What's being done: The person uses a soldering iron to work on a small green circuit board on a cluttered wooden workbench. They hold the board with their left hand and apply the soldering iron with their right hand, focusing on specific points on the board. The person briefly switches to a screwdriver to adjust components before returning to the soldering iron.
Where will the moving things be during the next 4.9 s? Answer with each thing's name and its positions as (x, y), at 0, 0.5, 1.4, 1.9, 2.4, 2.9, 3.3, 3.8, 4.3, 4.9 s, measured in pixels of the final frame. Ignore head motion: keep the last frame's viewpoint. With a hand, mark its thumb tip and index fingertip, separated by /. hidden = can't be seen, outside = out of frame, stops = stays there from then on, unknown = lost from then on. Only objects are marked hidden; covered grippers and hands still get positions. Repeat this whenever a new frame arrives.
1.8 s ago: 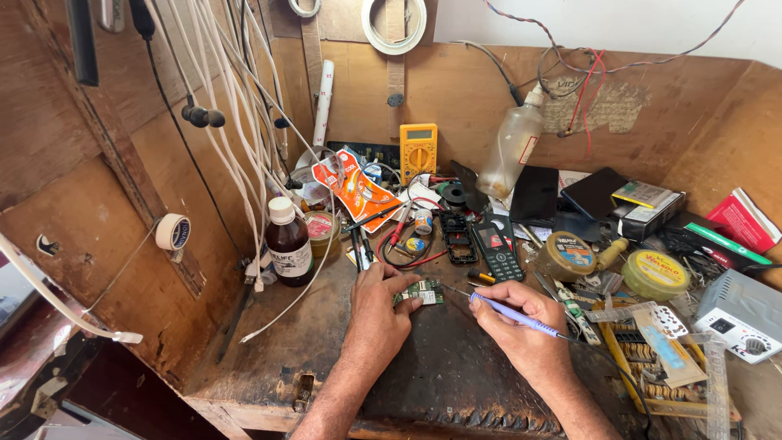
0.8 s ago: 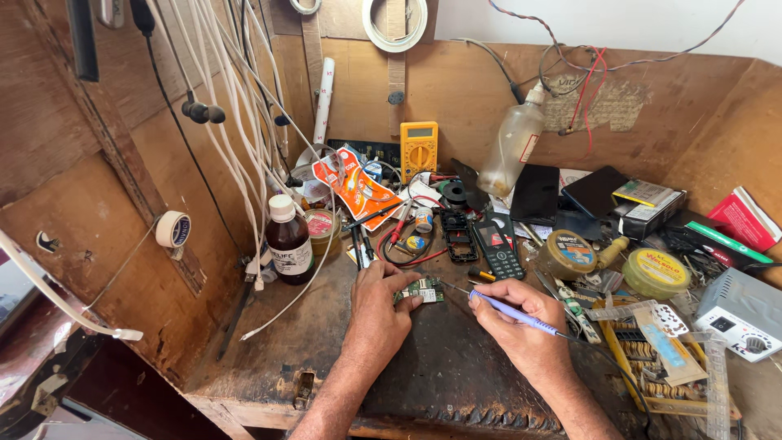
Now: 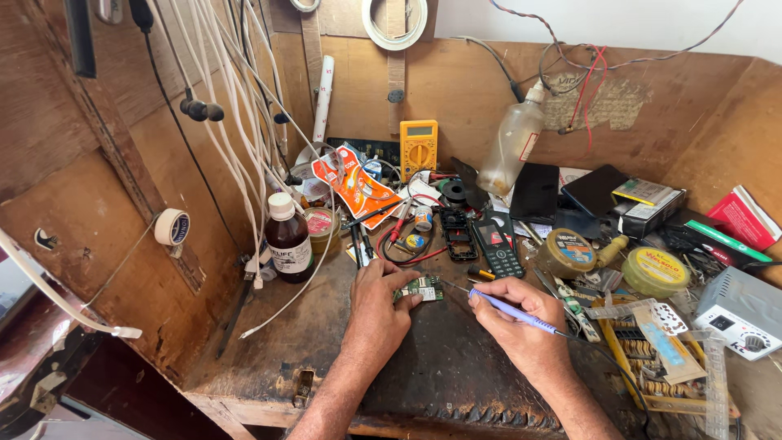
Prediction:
small green circuit board: (419, 288) (421, 288) (466, 261) stops
purple soldering iron: (510, 309) (526, 304) outside outside outside outside stops
black and yellow screwdriver: (484, 274) (484, 274) (484, 274) (484, 274) (484, 274) (484, 274) (484, 274) (533, 296) (522, 268) (520, 274)
left hand: (416, 300)/(416, 275) (416, 299)/(414, 275) (650, 315)/(636, 247) (751, 313)/(721, 244) (523, 203)/(513, 185) (449, 240)/(449, 218) (466, 266)/(480, 257) (515, 287)/(520, 280) (517, 272)/(512, 264) (514, 278)/(507, 267)
right hand: (475, 301)/(475, 290) (487, 291)/(491, 283) outside outside (781, 361)/(765, 393) (529, 289)/(532, 286) (567, 264)/(574, 259) (580, 278)/(595, 270) (572, 283)/(585, 264) (544, 292)/(547, 272)

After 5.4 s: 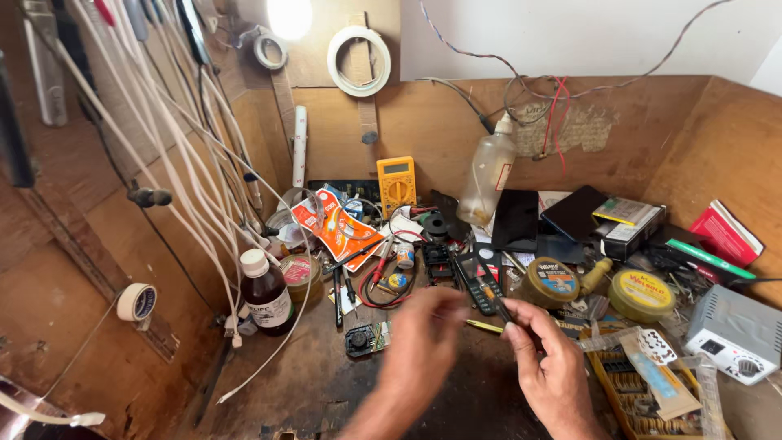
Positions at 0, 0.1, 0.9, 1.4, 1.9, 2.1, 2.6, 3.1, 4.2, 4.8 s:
black and yellow screwdriver: (496, 304) (501, 306) (451, 330) (445, 333) (446, 332) (447, 335) (447, 334) (449, 333) (448, 331) (454, 338)
left hand: (460, 314)/(457, 300) (430, 322)/(425, 298) (398, 342)/(394, 287) (394, 341)/(392, 287) (392, 341)/(393, 289) (392, 341)/(393, 290) (393, 341)/(393, 293) (391, 341)/(393, 295) (389, 339)/(394, 301) (391, 339)/(393, 310)
right hand: (510, 328)/(509, 300) (513, 324)/(508, 300) (454, 341)/(453, 322) (450, 343)/(449, 323) (451, 343)/(449, 324) (452, 344)/(449, 323) (451, 343)/(450, 325) (452, 343)/(449, 325) (455, 334)/(460, 332) (450, 346)/(453, 329)

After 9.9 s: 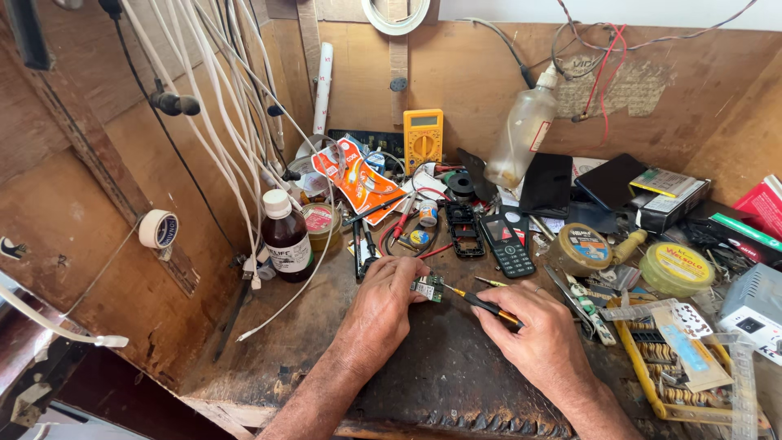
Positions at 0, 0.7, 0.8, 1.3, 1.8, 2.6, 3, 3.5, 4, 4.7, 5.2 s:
right hand: (481, 314)/(484, 297) (485, 317)/(489, 304) (486, 316)/(489, 304) (482, 304)/(491, 290) (478, 305)/(489, 296) (477, 310)/(486, 298) (479, 312)/(488, 299) (479, 311)/(490, 296) (480, 313)/(490, 295) (480, 305)/(489, 293) (487, 296)/(499, 308)

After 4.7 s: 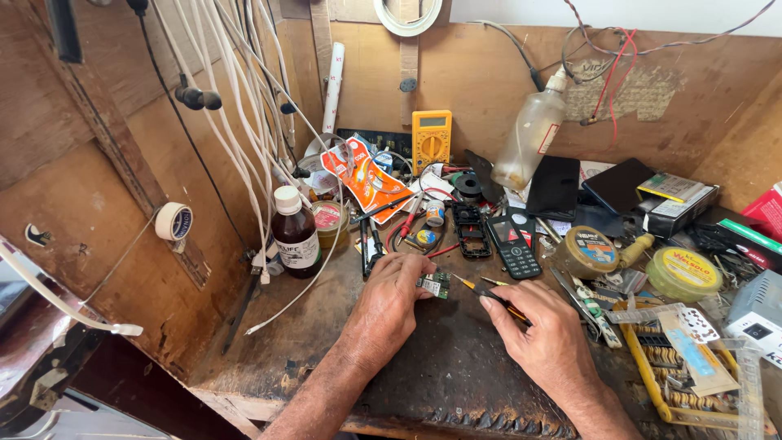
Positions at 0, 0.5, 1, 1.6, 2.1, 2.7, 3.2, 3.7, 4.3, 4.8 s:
small green circuit board: (433, 285) (434, 287) (433, 285) (433, 284) (430, 281) (445, 291) (442, 293) (442, 293) (459, 292) (459, 292)
black and yellow screwdriver: (492, 298) (489, 298) (486, 295) (488, 296) (491, 300) (502, 290) (502, 289) (501, 290) (514, 282) (528, 278)
left hand: (419, 292)/(426, 269) (422, 294)/(427, 269) (422, 294)/(426, 268) (420, 294)/(426, 270) (417, 292)/(424, 267) (429, 298)/(443, 274) (433, 300)/(436, 278) (438, 302)/(440, 270) (432, 237)/(424, 230) (449, 219)/(428, 205)
right hand: (486, 304)/(495, 292) (493, 295)/(504, 308) (486, 301)/(497, 296) (486, 303)/(495, 292) (486, 308)/(497, 295) (498, 300)/(515, 292) (497, 298)/(514, 294) (497, 299)/(514, 293) (510, 289)/(526, 285) (521, 283)/(536, 279)

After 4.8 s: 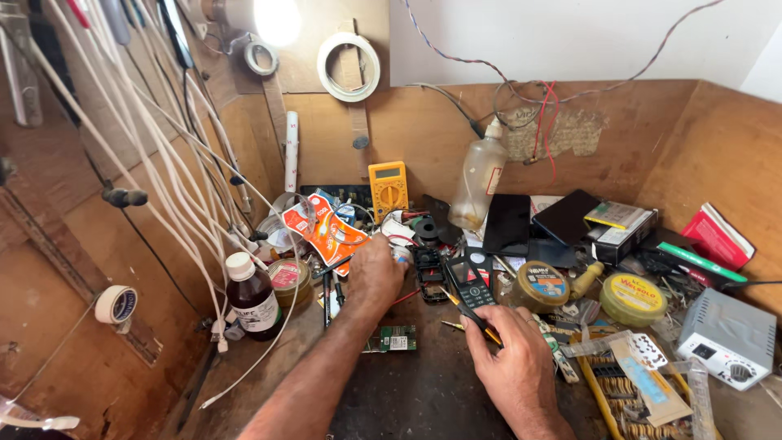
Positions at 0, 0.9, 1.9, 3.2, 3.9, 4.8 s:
small solder paste jar: (400, 257) (438, 290) (440, 293) (443, 292) (432, 284) (403, 273)
left hand: (407, 262)/(385, 251) (425, 297)/(436, 277) (425, 294)/(441, 277) (425, 298)/(443, 279) (420, 294)/(426, 273) (397, 323)/(391, 283)

